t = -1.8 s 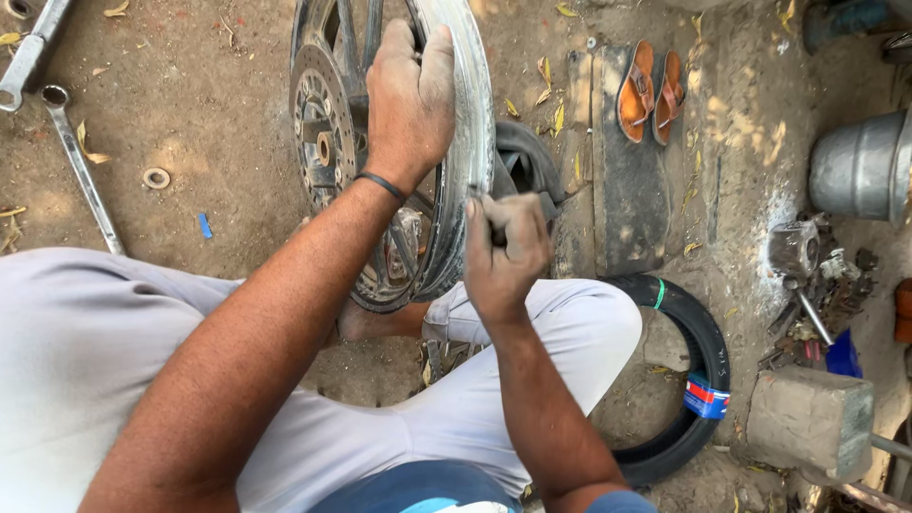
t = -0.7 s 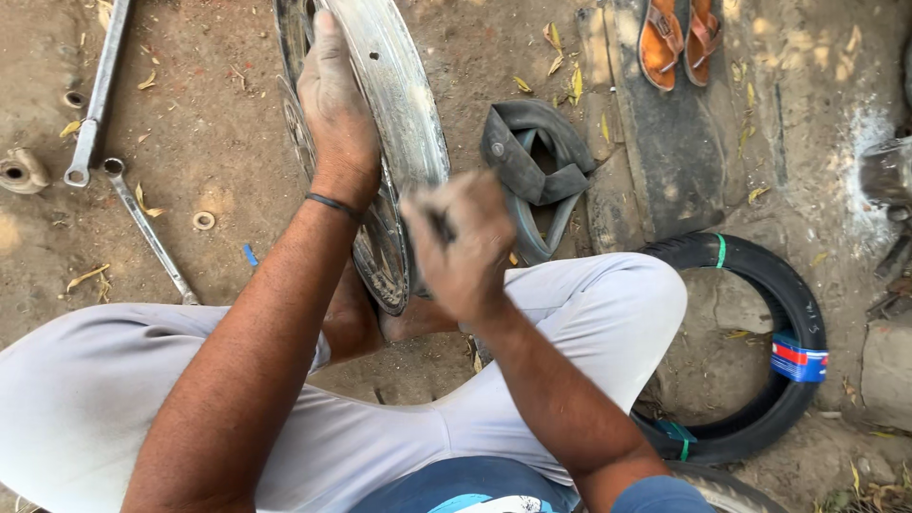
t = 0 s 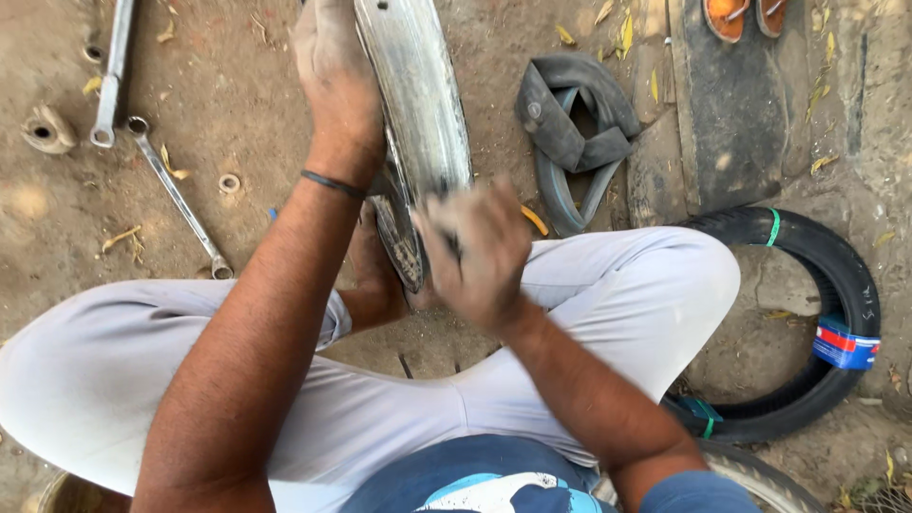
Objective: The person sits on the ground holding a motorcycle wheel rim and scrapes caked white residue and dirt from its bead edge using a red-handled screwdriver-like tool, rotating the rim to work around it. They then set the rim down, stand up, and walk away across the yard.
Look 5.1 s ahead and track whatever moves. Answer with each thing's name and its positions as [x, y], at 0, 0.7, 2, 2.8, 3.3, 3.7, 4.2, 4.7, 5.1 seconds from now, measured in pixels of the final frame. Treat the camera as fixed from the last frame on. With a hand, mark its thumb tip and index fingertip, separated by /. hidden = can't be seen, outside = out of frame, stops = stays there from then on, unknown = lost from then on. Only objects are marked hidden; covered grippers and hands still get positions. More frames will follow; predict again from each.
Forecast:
motorcycle wheel rim: [406, 114] [385, 108] [384, 85] [368, 66] [365, 41] [361, 32] [377, 26] [389, 23] [382, 30]
short gray metal scraper: [445, 228] [406, 119] [432, 224] [417, 142] [409, 117] hidden hidden hidden hidden
left hand: outside/[370, 13] outside/[355, 4] outside outside outside outside outside outside outside
right hand: [414, 210]/[434, 216] [373, 97]/[397, 102] [406, 226]/[422, 228] [404, 148]/[422, 127] [375, 102]/[372, 71] [392, 90]/[388, 64] outside outside outside

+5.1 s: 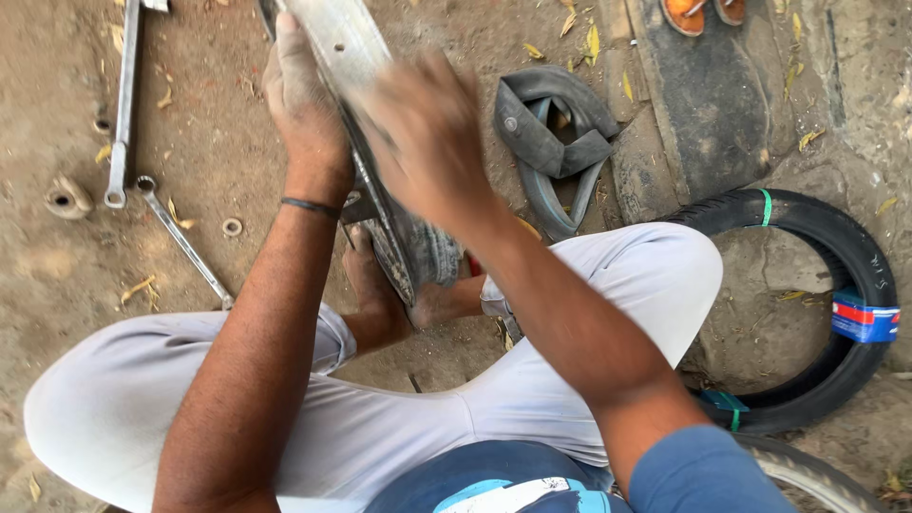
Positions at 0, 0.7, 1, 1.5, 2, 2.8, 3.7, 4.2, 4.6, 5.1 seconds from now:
motorcycle wheel rim: [373, 135] [371, 131] [361, 120] [365, 127] [358, 120] [365, 120] [363, 107] [353, 103] [363, 124] [347, 151]
short gray metal scraper: hidden hidden [414, 226] [414, 228] [381, 121] [378, 84] [403, 135] [393, 178] outside [471, 162]
left hand: [274, 24]/[332, 31] [269, 23]/[325, 23] [266, 23]/[323, 33] [266, 19]/[327, 32] [253, 6]/[321, 25] [267, 6]/[327, 37] [282, 8]/[329, 45] [267, 17]/[334, 26] [249, 1]/[321, 3] [248, 27]/[274, 35]
right hand: [357, 108]/[355, 99] [336, 71]/[330, 56] [393, 232]/[392, 222] [404, 244]/[415, 212] [345, 135]/[367, 133] [339, 84]/[364, 91] [363, 126]/[388, 134] [372, 166]/[392, 170] outside [474, 151]/[482, 155]

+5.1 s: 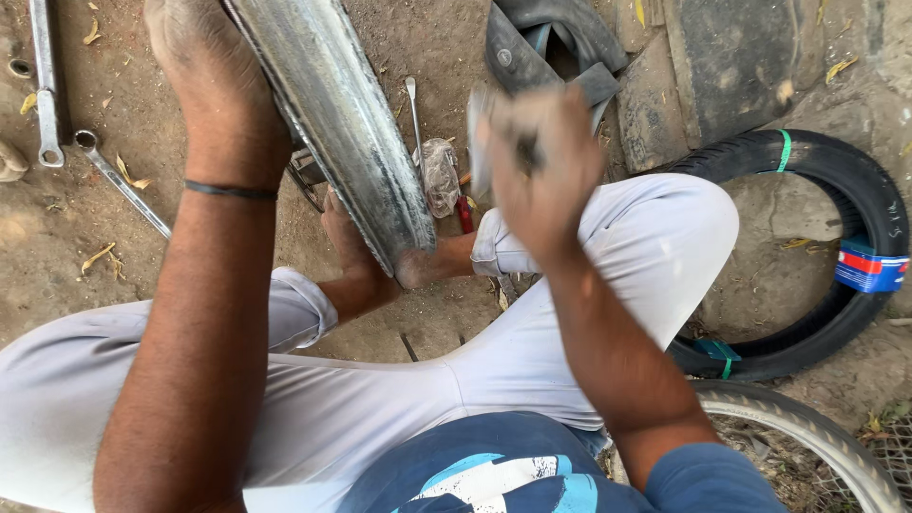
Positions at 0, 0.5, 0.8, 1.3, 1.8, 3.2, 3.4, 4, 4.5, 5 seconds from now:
motorcycle wheel rim: [328, 114] [333, 105] [324, 61] [303, 42] [324, 89] [291, 61] [287, 44] [288, 65] [300, 85] [294, 74]
red-handled screwdriver: [463, 208] [463, 208] [458, 166] [449, 92] [412, 229] [416, 236] [393, 220] [305, 112] outside outside
short gray metal scraper: [480, 143] [380, 60] [380, 60] [380, 60] [380, 60] [380, 60] [380, 60] hidden hidden hidden
right hand: [477, 115]/[487, 121] [467, 195]/[468, 189] [452, 200]/[468, 181] [457, 116]/[467, 99] [435, 281]/[425, 231] [449, 302]/[445, 244] [404, 287]/[421, 219] outside outside outside

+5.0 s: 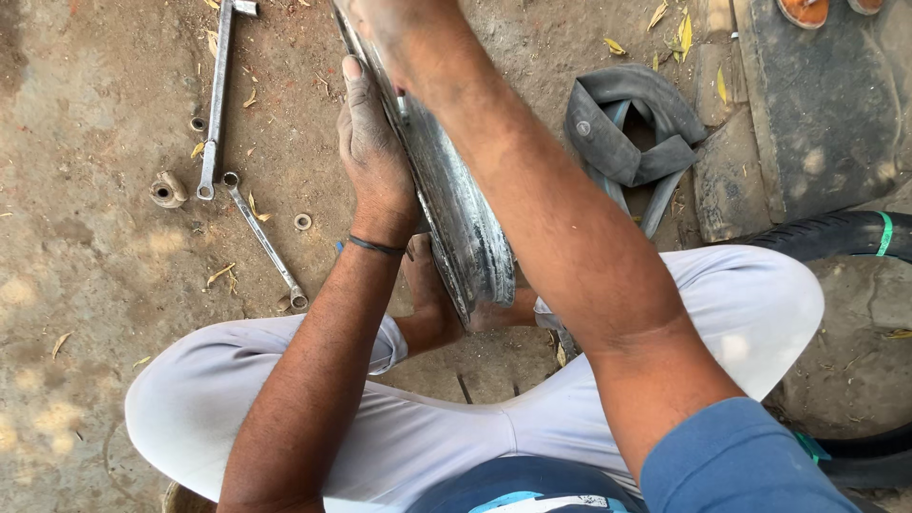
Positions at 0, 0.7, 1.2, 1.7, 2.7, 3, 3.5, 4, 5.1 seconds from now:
motorcycle wheel rim: [435, 171] [436, 173] [437, 175] [431, 154] [431, 151] [439, 149] [434, 163] [433, 161] [420, 134]
red-handled screwdriver: [400, 88] hidden hidden [379, 42] [490, 156] [499, 167] [477, 160] [473, 62] hidden
left hand: [348, 74]/[405, 60] [344, 82]/[407, 88] [340, 76]/[391, 67] [337, 61]/[396, 58] [343, 61]/[403, 66] [351, 63]/[414, 60] [374, 64]/[426, 60] [368, 58]/[428, 49] [352, 56]/[413, 51]
right hand: outside/[355, 5] outside/[370, 22] outside/[365, 29] outside [523, 86]/[464, 143] [537, 126]/[470, 162] [534, 63]/[454, 123] [543, 15]/[472, 93] unknown

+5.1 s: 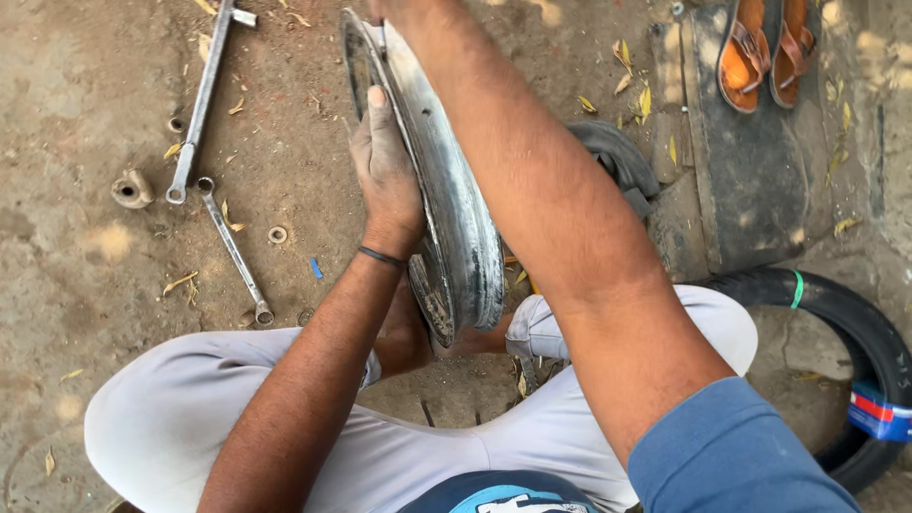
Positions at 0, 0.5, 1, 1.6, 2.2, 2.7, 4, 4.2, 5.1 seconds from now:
motorcycle wheel rim: [428, 178] [432, 185] [439, 205] [440, 191] [443, 196] [444, 208] [430, 203] stops
red-handled screwdriver: hidden [536, 300] [632, 276] [584, 265] [543, 313] [495, 342] [513, 306] [516, 315] [489, 277]
left hand: [374, 101]/[427, 102] [377, 98]/[427, 90] [395, 72]/[382, 102] [339, 77]/[343, 79] [359, 76]/[365, 117] [419, 105]/[422, 140] [488, 223]/[408, 137] [486, 227]/[411, 140] [465, 226]/[419, 145]

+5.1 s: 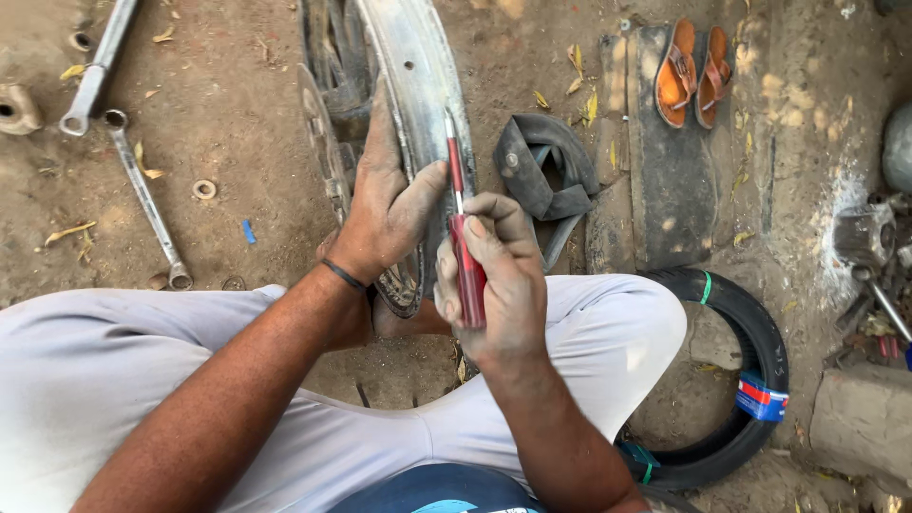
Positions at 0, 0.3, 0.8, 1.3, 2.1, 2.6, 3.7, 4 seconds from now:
motorcycle wheel rim: [392, 143] [394, 145] [386, 124] [390, 124] [380, 132] [375, 126] [361, 124] [375, 130]
red-handled screwdriver: [462, 225] [481, 268] [508, 247] [529, 257] [471, 154] [517, 227] [431, 175] [407, 154]
left hand: [436, 172]/[392, 77] [448, 172]/[392, 75] [435, 166]/[380, 67] [438, 169]/[385, 69] [442, 163]/[386, 72] [441, 160]/[381, 67] [444, 164]/[388, 73] [469, 193]/[451, 128]
right hand: [487, 245]/[479, 229] [508, 271]/[492, 253] [495, 315]/[522, 239] [511, 344]/[531, 271] [446, 188]/[446, 184] [529, 205]/[515, 205] [379, 139]/[379, 139] [365, 130]/[373, 138]

